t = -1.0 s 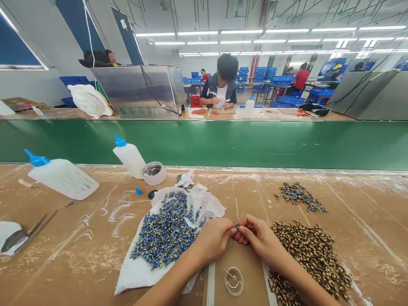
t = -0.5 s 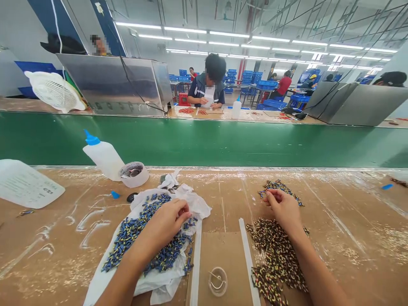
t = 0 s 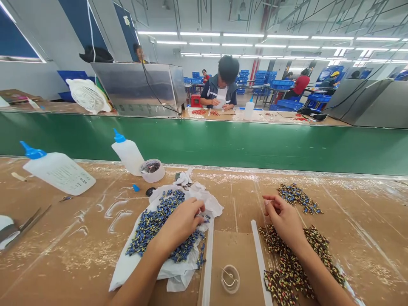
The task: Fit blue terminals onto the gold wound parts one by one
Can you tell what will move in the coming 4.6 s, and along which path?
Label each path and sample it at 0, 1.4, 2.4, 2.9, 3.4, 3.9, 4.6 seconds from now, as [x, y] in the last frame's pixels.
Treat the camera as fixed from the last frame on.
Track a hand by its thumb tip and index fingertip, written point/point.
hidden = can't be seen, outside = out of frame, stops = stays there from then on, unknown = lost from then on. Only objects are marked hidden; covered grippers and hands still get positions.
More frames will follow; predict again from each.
thin wooden glue pick: [228, 273] [228, 273] [233, 275] [235, 263] [237, 252] [240, 241] [239, 229]
blue terminal: hidden hidden hidden hidden hidden [234, 247] [233, 234]
left hand: [201, 219]/[203, 219] [214, 218]/[220, 221] [230, 231]/[233, 230] [228, 234]/[231, 232] [230, 236]/[233, 235] [234, 239]/[237, 236] [236, 240]/[237, 238]
right hand: [265, 201]/[263, 199] [234, 239]/[231, 242] [227, 278]/[231, 278] unknown

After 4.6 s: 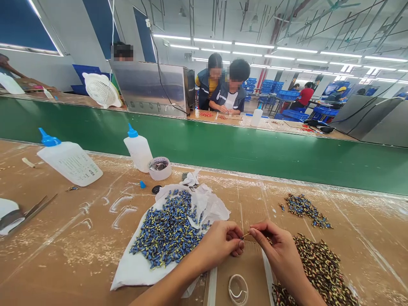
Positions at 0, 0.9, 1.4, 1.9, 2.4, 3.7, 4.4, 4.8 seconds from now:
thin wooden glue pick: [247, 235] [249, 241] [239, 280] stops
blue terminal: [242, 239] [242, 241] [240, 236] [239, 236] [238, 234] [242, 230] [240, 238] [241, 240]
gold wound part: hidden hidden hidden hidden [262, 218] [246, 229] [244, 238] [244, 239]
left hand: [244, 246]/[246, 244] [242, 246]/[246, 245] [239, 238]/[242, 238] [238, 237]/[241, 237] [238, 237]/[241, 237] [241, 233]/[242, 238] [236, 238]/[239, 246] [237, 241]/[239, 247]
right hand: [252, 230]/[250, 235] [255, 246]/[256, 253] [269, 227]/[264, 226] [267, 235]/[263, 236] [263, 220]/[260, 221] [248, 231]/[246, 232] [247, 239]/[248, 246] [245, 241]/[246, 247]

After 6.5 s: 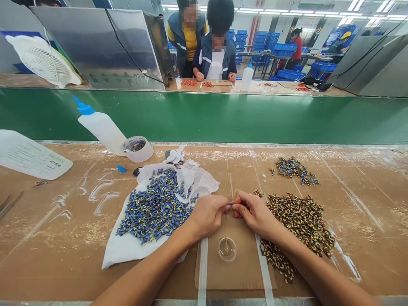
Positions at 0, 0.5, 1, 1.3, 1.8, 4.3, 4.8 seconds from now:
left hand: [224, 208]/[224, 216] [224, 210]/[224, 219] [226, 210]/[226, 220] [225, 210]/[229, 219] [225, 212]/[227, 219] [81, 242]/[91, 232] [170, 198]/[173, 195]
right hand: [234, 205]/[238, 213] [232, 205]/[234, 211] [232, 206]/[235, 214] [232, 206]/[236, 214] [234, 208]/[237, 215] [229, 220]/[224, 221] [227, 213]/[226, 217]

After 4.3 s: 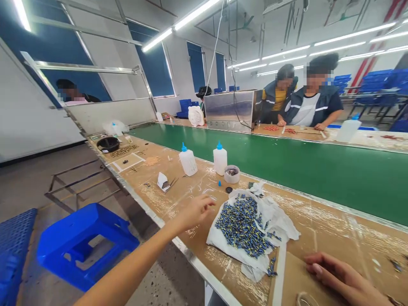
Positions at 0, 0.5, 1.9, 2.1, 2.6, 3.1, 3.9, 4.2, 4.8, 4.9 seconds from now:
thin wooden glue pick: [305, 300] [305, 300] [305, 300] [305, 300] [305, 300] [305, 300] [305, 300] [305, 300] [305, 300] [304, 291]
left hand: [211, 209]/[214, 207] [255, 212]/[258, 211] [292, 230]/[297, 228] [292, 233]/[299, 226] [301, 244]/[303, 243] [298, 242]/[297, 244] [304, 254]/[302, 255] [313, 252]/[312, 255] [305, 246]/[306, 248] [305, 247]/[303, 246]
right hand: [314, 266]/[305, 265] [316, 254]/[310, 260] [312, 247]/[307, 251] [311, 247]/[307, 251] [314, 246]/[309, 249] [311, 248]/[306, 252] [311, 256]/[313, 264] [316, 249]/[315, 258] [314, 260]/[316, 272] [313, 270]/[314, 280]

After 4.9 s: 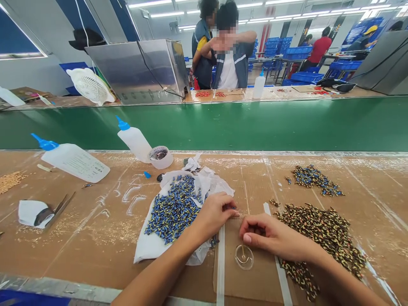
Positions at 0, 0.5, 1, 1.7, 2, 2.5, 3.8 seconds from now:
thin wooden glue pick: [243, 250] [246, 253] [249, 232] [252, 208] [251, 208] [249, 211] hidden
blue terminal: [237, 212] [242, 213] [242, 214] [248, 218] [247, 217] [247, 216] hidden
left hand: [238, 212]/[236, 212] [242, 213]/[244, 212] [244, 213]/[246, 210] [249, 220]/[251, 219] [249, 220]/[251, 220] [249, 220]/[251, 220] [244, 220]/[250, 221]
right hand: [243, 238]/[246, 245] [242, 248]/[244, 249] [244, 252]/[249, 258] [257, 203]/[257, 207] [256, 204]/[256, 209] [253, 207]/[255, 212] [244, 252]/[247, 259]

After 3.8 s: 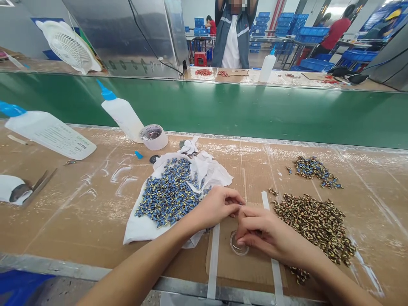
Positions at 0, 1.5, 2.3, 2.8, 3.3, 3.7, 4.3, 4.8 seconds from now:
thin wooden glue pick: hidden [246, 203] [238, 223] [233, 234] hidden hidden hidden hidden
blue terminal: hidden [243, 206] [237, 203] [234, 201] [233, 195] [236, 193] [237, 187] [238, 184]
gold wound part: hidden hidden hidden hidden hidden [257, 178] [245, 183] [247, 182]
left hand: [240, 208]/[246, 209] [246, 211]/[246, 213] [233, 203]/[238, 202] [236, 200]/[237, 197] [236, 194]/[234, 191] [238, 195]/[238, 192] [235, 192]/[241, 189] [237, 184]/[243, 186]
right hand: [238, 240]/[241, 247] [252, 200]/[251, 204] [226, 232]/[228, 230] [282, 177]/[276, 178] [267, 189]/[263, 189] [257, 178]/[257, 181] [247, 183]/[242, 185] [250, 181]/[244, 182]

